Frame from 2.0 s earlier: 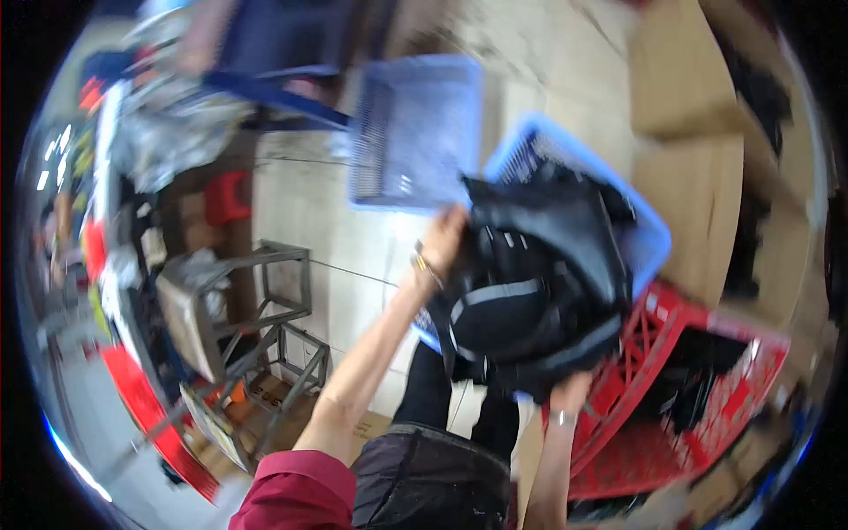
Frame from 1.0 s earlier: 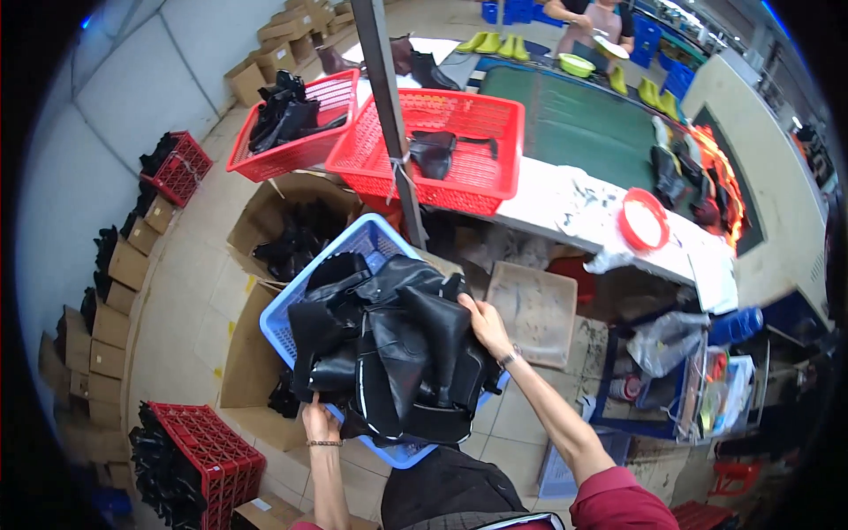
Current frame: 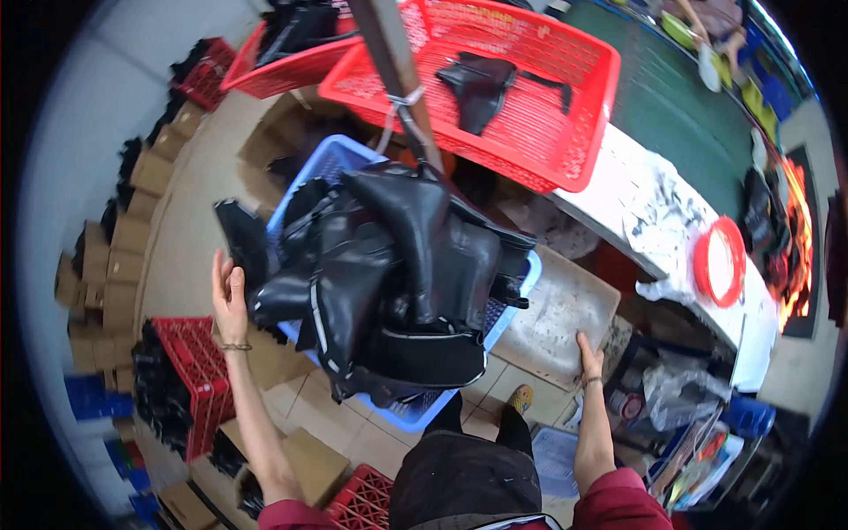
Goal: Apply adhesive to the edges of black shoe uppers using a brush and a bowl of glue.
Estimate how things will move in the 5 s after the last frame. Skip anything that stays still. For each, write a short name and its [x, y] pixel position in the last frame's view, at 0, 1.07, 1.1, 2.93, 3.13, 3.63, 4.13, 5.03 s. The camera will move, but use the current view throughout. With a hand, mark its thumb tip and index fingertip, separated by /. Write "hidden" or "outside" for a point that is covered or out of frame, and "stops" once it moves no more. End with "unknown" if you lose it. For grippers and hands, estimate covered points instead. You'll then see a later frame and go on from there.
stool with beige square seat: [559, 315] [611, 389] [607, 389] hidden hidden hidden hidden hidden
black leather shoe upper: [244, 241] [181, 211] [189, 218] [264, 225] [520, 255] [671, 281] [687, 283] [733, 233]
white and purple toothbrush: hidden [744, 288] [744, 288] [744, 288] [744, 288] [727, 261] [747, 270] [776, 269]
left hand: [234, 270]/[222, 253] [195, 283]/[177, 223] [200, 296]/[183, 230] [194, 224]/[163, 214] [505, 268]/[466, 215] [698, 272]/[692, 257] [717, 268]/[713, 258] [766, 251]/[757, 193]
right hand: [577, 335]/[585, 336] [570, 417]/[598, 401] [574, 418]/[596, 401] [713, 363]/[712, 354] [747, 314]/[751, 305] [732, 274]/[733, 268] [753, 281]/[757, 272] [758, 254]/[756, 245]

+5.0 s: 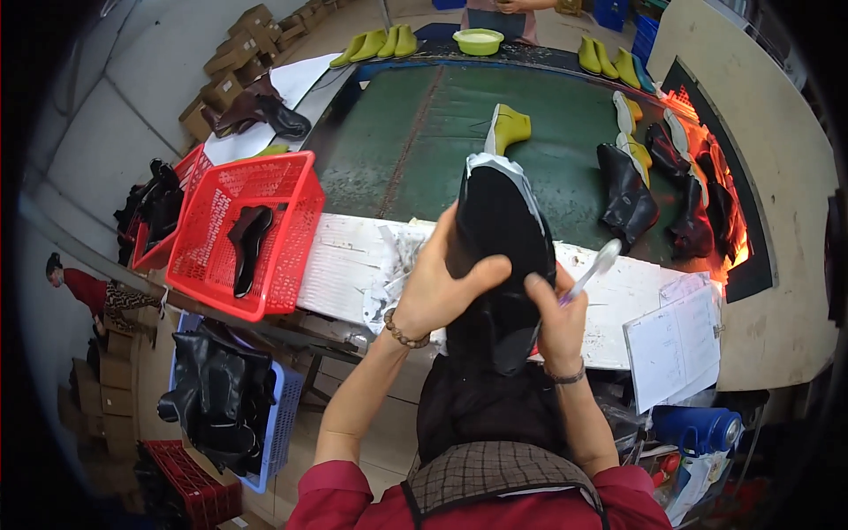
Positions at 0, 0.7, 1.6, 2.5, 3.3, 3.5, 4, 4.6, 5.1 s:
black leather shoe upper: [501, 262] [448, 271] [480, 248] [421, 274] [435, 317] [455, 326] [498, 346] [535, 156] [585, 124]
white and purple toothbrush: [590, 273] [546, 303] [552, 276] [536, 298] [534, 278] [528, 270] [505, 281] [614, 252] [624, 250]
left hand: [506, 278]/[473, 206] [412, 335]/[414, 280] [453, 311]/[435, 259] [371, 317]/[373, 282] [367, 351]/[387, 286] [373, 358]/[412, 300] [414, 367]/[464, 341] [510, 183]/[511, 182] [572, 163]/[560, 137]
right hand: [530, 275]/[527, 264] [556, 304]/[559, 304] [565, 287]/[567, 275] [548, 296]/[552, 296] [550, 284]/[551, 271] [550, 274]/[549, 262] [527, 280]/[527, 266] [613, 268]/[604, 267] [620, 268]/[612, 265]

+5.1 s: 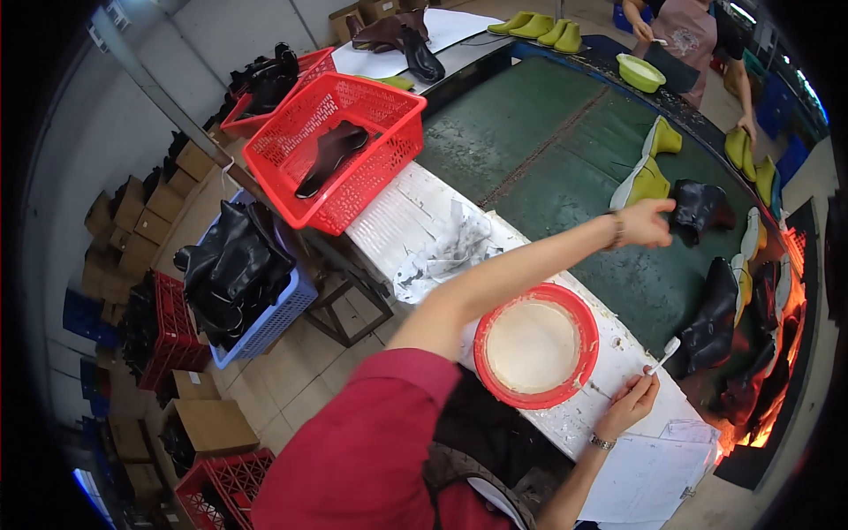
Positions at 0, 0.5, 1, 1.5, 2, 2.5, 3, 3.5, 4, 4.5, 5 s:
black leather shoe upper: hidden [215, 241] [203, 238] [383, 339] [430, 360] [488, 289] [496, 287] [480, 277] [506, 322] [508, 266] [441, 294]
white and purple toothbrush: [661, 359] [661, 352] [625, 357] [566, 369] [548, 357] [532, 337] [556, 313] [549, 352] [595, 327] [513, 378] [546, 357]
left hand: [662, 241]/[664, 205] [246, 237]/[225, 222] [203, 225]/[181, 219] [402, 322]/[411, 306] [466, 350]/[479, 339] [494, 252]/[497, 215] [460, 333]/[458, 263] [416, 308]/[459, 271] [443, 348]/[471, 313] [472, 306]/[475, 254] [384, 296]/[403, 285]
right hand: [646, 374]/[641, 366] [651, 368]/[646, 360] [624, 368]/[627, 359] [572, 379]/[577, 377] [555, 380]/[566, 370] [515, 346]/[526, 329] [536, 324]/[538, 323] [554, 369]/[567, 362] [595, 355]/[605, 344] [525, 398]/[534, 386] [559, 367]/[565, 368]

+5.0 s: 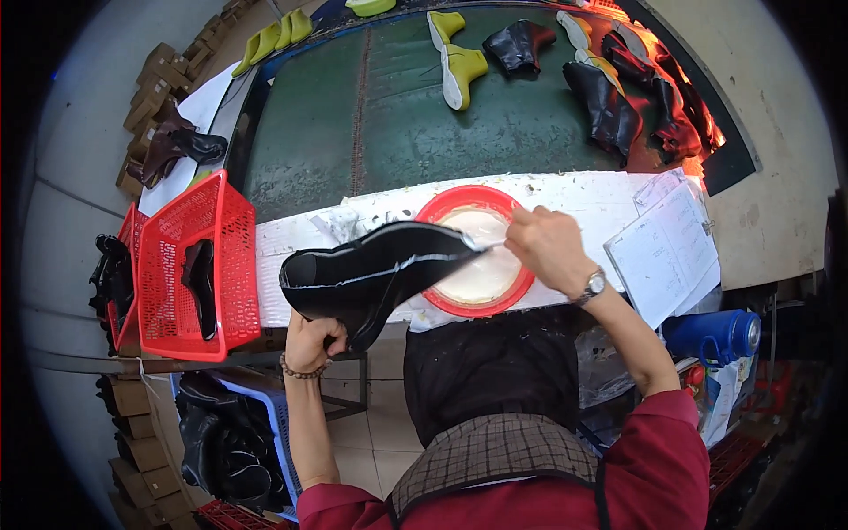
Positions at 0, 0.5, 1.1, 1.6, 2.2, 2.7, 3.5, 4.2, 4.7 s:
black leather shoe upper: [371, 276] [361, 283] [440, 297] [462, 288] [384, 122] [413, 69] stops
black leather shoe upper: hidden hidden hidden hidden hidden [205, 416] [216, 401] [305, 281] [323, 260]
white and purple toothbrush: [498, 246] [504, 249] [488, 233] [470, 206] [543, 237] [557, 217] [555, 229] stops
left hand: [335, 323]/[339, 300] [320, 339]/[334, 288] [376, 344]/[403, 308] [392, 348]/[419, 324] [370, 147]/[375, 142] [288, 279]/[280, 249] [254, 402]/[216, 400] [325, 323]/[295, 290] [341, 300]/[329, 265]
right hand: [514, 241]/[520, 237] [529, 249]/[525, 234] [515, 237]/[509, 222] [508, 201]/[500, 188] [551, 219]/[546, 215] [575, 199]/[575, 198] [596, 194]/[595, 197] [331, 338]/[313, 282] [345, 290]/[330, 262]

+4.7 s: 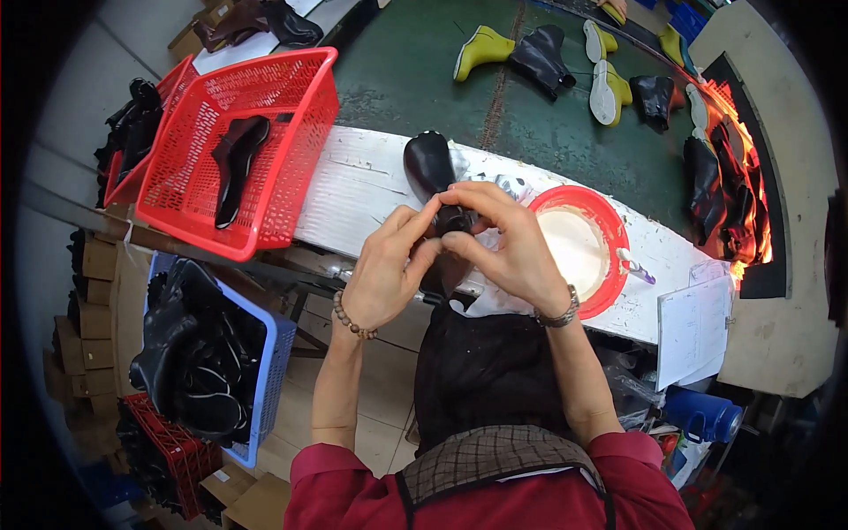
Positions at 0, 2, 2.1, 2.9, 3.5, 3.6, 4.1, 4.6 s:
black leather shoe upper: [440, 192] [469, 185] [453, 196] [475, 273] [490, 303] [500, 288] [461, 185] [414, 184]
white and purple toothbrush: [636, 266] [636, 266] [636, 266] [609, 240] [616, 249] [620, 239] [593, 235] [631, 258]
left hand: [434, 243]/[440, 201] [373, 245]/[353, 194] [387, 252]/[362, 191] [481, 256]/[475, 233] [521, 297]/[511, 277] [529, 271]/[521, 257] [461, 150]/[440, 117] [387, 253]/[392, 170]
right hand: [456, 235]/[452, 197] [449, 271]/[463, 221] [437, 287]/[439, 247] [625, 260]/[625, 243] [632, 256]/[637, 243] [632, 250]/[638, 237] [603, 254]/[608, 241] [643, 266]/[644, 261]

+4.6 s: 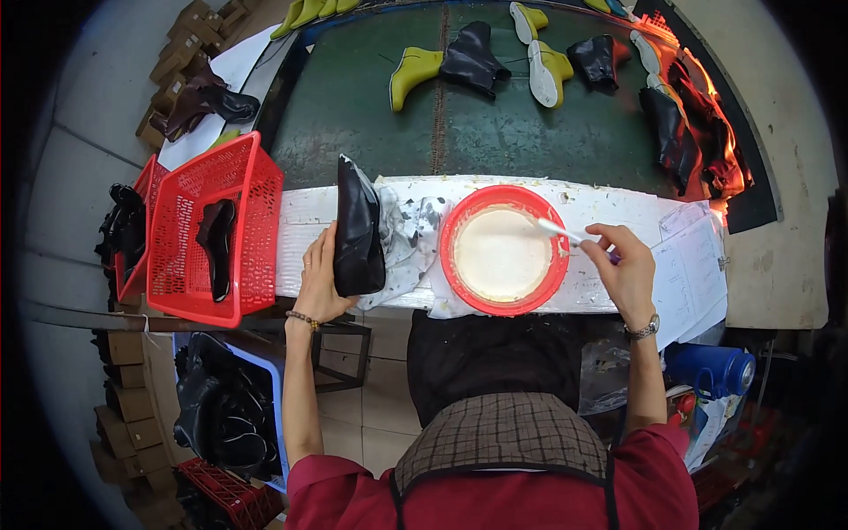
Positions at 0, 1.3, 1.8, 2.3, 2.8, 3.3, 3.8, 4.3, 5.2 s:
black leather shoe upper: [358, 228] [446, 170] [385, 229] [395, 255] [447, 285] [467, 284] [511, 317] [448, 148] [475, 139]
white and purple toothbrush: [575, 238] [525, 265] [531, 247] [541, 223] [510, 200] [516, 198] [460, 222] [599, 189] [603, 190]
left hand: [355, 291]/[334, 223] [429, 233]/[393, 181] [336, 286]/[330, 243] [326, 315]/[337, 278] [357, 330]/[389, 273] [380, 328]/[413, 277] [417, 340]/[459, 292] [400, 207]/[402, 162] [212, 428]/[190, 438]
right hand: [589, 244]/[592, 237] [546, 269]/[547, 252] [540, 247]/[546, 242] [554, 230]/[554, 216] [534, 200]/[529, 187] [545, 200]/[543, 187] [494, 213]/[492, 196] [599, 188]/[592, 188] [605, 205]/[599, 207]

